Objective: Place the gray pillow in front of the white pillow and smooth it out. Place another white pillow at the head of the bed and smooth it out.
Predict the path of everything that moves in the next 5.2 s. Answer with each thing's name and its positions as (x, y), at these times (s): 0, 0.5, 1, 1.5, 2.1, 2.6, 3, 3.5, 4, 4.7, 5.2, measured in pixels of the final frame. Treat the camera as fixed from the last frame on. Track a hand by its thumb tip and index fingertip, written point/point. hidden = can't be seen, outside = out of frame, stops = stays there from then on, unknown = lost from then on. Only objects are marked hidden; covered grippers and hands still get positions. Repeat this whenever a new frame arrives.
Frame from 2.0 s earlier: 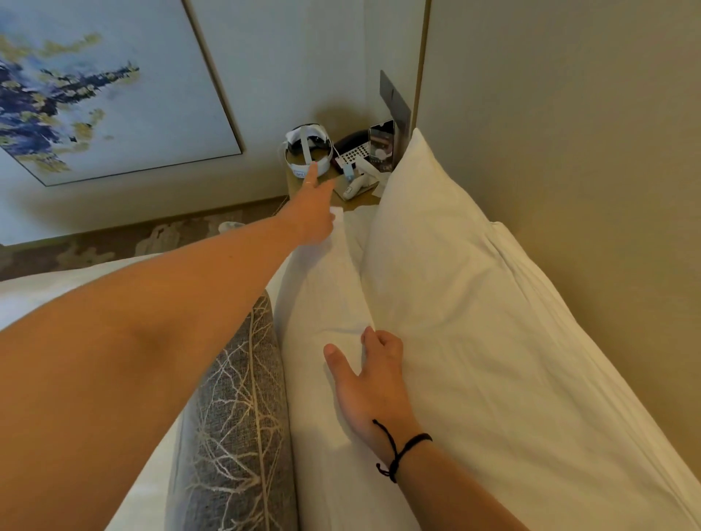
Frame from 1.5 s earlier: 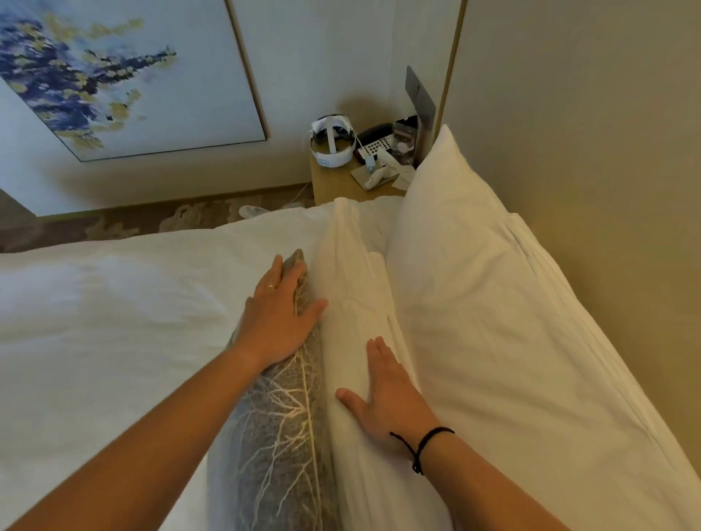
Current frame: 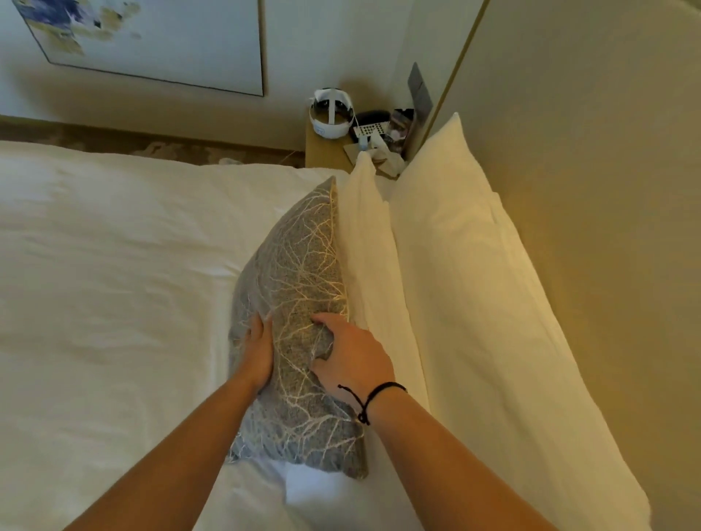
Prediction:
gray branch-patterned pillow: (294, 323) (287, 331) (295, 335) (310, 394) (321, 436) (321, 436) hidden hidden hidden hidden hidden
small white pillow: (378, 307) (383, 371) (388, 397) (392, 416) (392, 416) (392, 416) (392, 416) hidden hidden hidden hidden
large white pillow: (493, 328) (493, 328) (493, 328) (493, 328) (514, 412) (598, 499) (598, 499) hidden hidden hidden hidden
left hand: (277, 306)/(269, 305) (372, 398)/(305, 330) (364, 405)/(317, 332) (382, 488)/(336, 403) outside/(365, 513) outside outside unknown
right hand: (311, 353)/(310, 309) outside/(432, 509) outside outside outside outside outside unknown

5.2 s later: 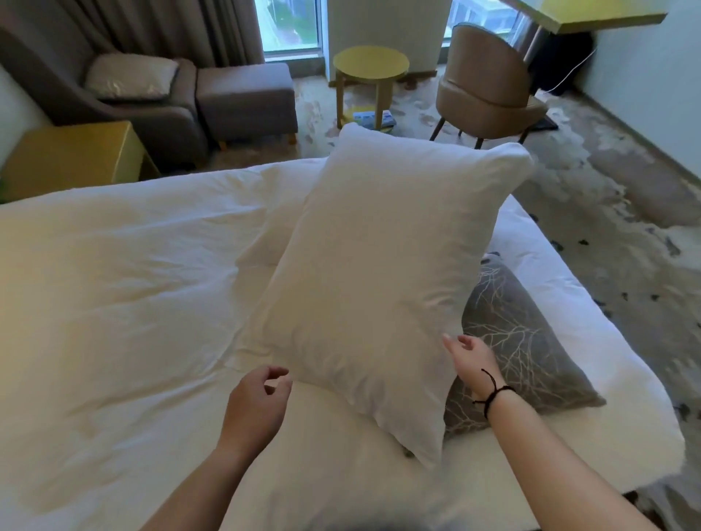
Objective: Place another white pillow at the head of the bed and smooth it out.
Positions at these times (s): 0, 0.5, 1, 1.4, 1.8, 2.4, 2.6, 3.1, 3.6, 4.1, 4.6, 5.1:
large white pillow: (378, 279) (381, 277) (368, 257) (361, 245) (363, 266) (360, 265) (338, 273) (190, 372) (114, 399) (52, 433) (24, 468) (11, 506)
left hand: (288, 376)/(290, 373) (356, 365)/(354, 352) (399, 350)/(379, 320) (282, 342)/(284, 339) (230, 393)/(231, 398) (229, 394)/(233, 393) (160, 374)/(164, 372) (6, 308)/outside outside outside outside outside
right hand: (441, 334)/(456, 339) (429, 314)/(433, 332) (400, 325)/(411, 338) (290, 319)/(315, 347) (336, 328)/(317, 290) (349, 304)/(342, 311) (308, 297)/(304, 305) (98, 313)/(97, 319) outside outside outside outside

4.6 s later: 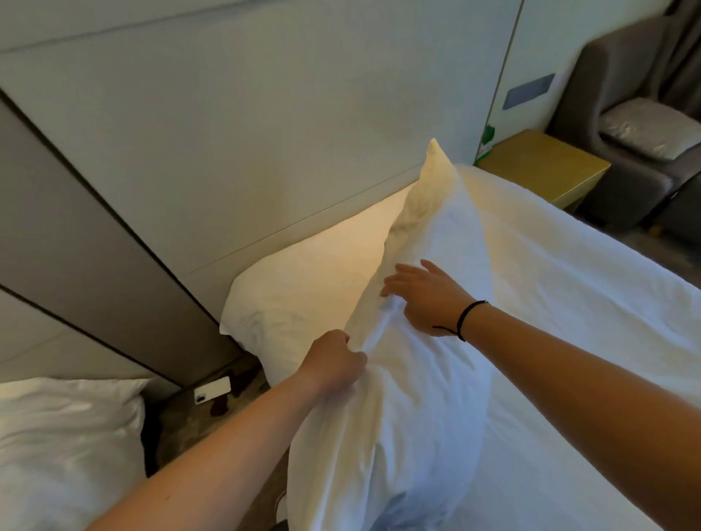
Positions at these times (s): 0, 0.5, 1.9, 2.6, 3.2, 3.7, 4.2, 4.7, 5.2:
large white pillow: (411, 361) (396, 367) (419, 328) (400, 215) (391, 216) (378, 213) (365, 202) stops
left hand: (361, 356)/(353, 357) (307, 349)/(307, 367) (319, 263)/(304, 283) (304, 189)/(290, 176) (278, 140)/(276, 145) (302, 176)/(305, 153) (385, 267)/(385, 273) (488, 395)/(487, 403) (542, 422)/(539, 432)
right hand: (413, 300)/(381, 291) (391, 297)/(389, 305) (403, 232)/(399, 240) (317, 172)/(350, 165) (305, 165)/(339, 159) (318, 214)/(345, 210) (427, 321)/(434, 326) (550, 474)/(546, 470) outside

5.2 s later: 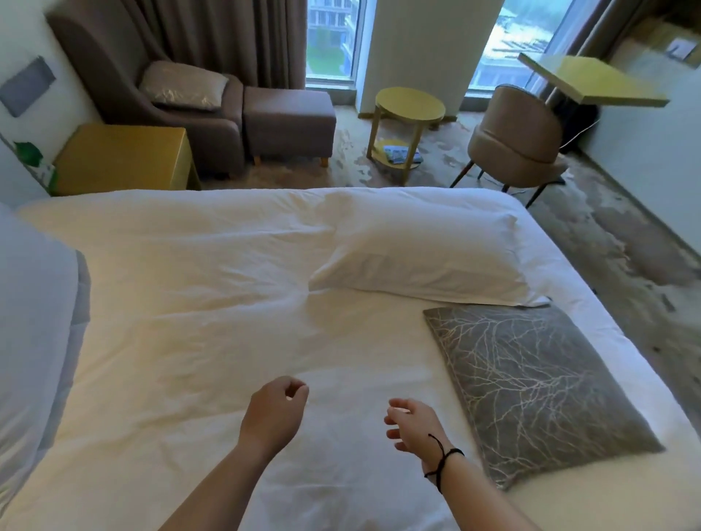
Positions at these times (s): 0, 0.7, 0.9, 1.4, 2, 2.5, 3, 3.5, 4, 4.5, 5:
small white pillow: (422, 250) (422, 250) (422, 250) (432, 252) (432, 249) (415, 291) (343, 402) (309, 463) (331, 475) (324, 468) (324, 443)
left hand: (304, 387)/(308, 397) (425, 357)/(426, 355) (455, 361)/(451, 357) (482, 323)/(479, 320) (459, 341)/(457, 337) (450, 305)/(446, 334) (304, 486)/(290, 498) outside outside outside outside
right hand: (393, 412)/(388, 406) (507, 360)/(504, 354) (536, 339)/(534, 337) (518, 302)/(531, 295) (514, 284)/(520, 289) (447, 338)/(439, 343) outside outside outside/(279, 502) outside/(292, 487) (317, 530)/(301, 470)

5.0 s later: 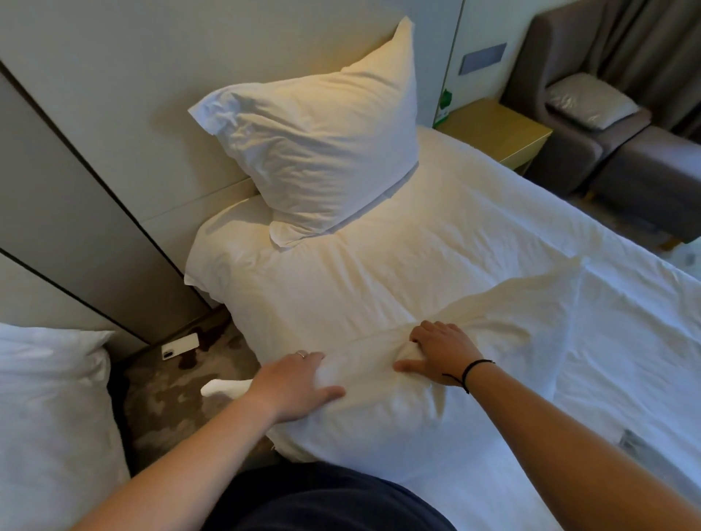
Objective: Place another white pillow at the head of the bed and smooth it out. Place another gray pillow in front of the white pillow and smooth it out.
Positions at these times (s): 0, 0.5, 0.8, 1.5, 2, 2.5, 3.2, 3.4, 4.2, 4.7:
small white pillow: (427, 378) (425, 375) (426, 359) (379, 152) (364, 144) (360, 151) (371, 208) stops
gray branch-patterned pillow: (663, 460) (663, 460) (663, 460) (663, 460) (663, 460) (663, 460) (663, 460) (663, 460) outside (528, 449)
left hand: (346, 385)/(326, 359) (335, 345)/(318, 364) (351, 318)/(331, 331) (331, 139)/(315, 153) (332, 164)/(318, 176) (313, 169)/(306, 169) (431, 319)/(435, 319) (453, 343)/(459, 344) (446, 363)/(452, 369) (495, 308)/(477, 314)
right hand: (394, 362)/(413, 343) (426, 337)/(424, 331) (447, 313)/(447, 322) (404, 105)/(415, 123) (331, 161)/(362, 163) (333, 184)/(356, 173) (501, 440)/(526, 463) outside outside (473, 329)/(469, 339)

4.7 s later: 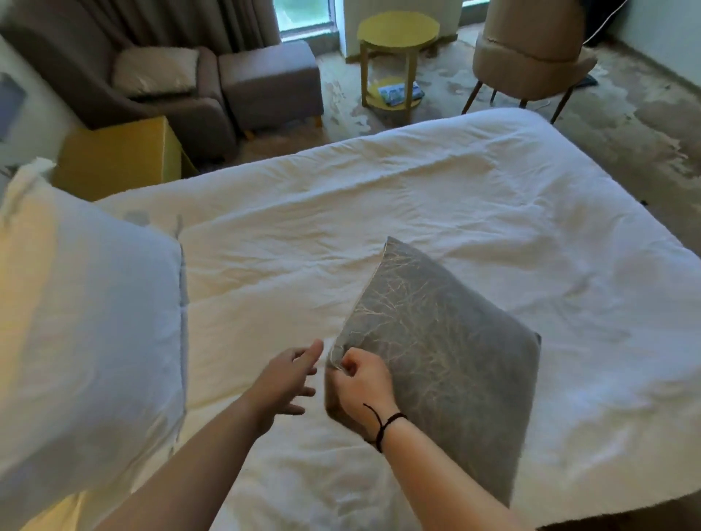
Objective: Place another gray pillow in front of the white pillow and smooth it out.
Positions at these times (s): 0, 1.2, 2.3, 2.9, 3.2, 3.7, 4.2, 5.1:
small white pillow: (88, 328) (88, 328) (22, 356) (24, 366) outside outside stops
gray branch-patterned pillow: (444, 361) (318, 387) (135, 273) (134, 273) (116, 271) (121, 281) stops
left hand: (324, 340)/(319, 354) (204, 420)/(206, 428) (6, 374)/outside outside outside outside outside outside
right hand: (333, 369)/(342, 381) (247, 331)/(242, 345) outside/(23, 307) outside/(29, 316) outside outside outside outside

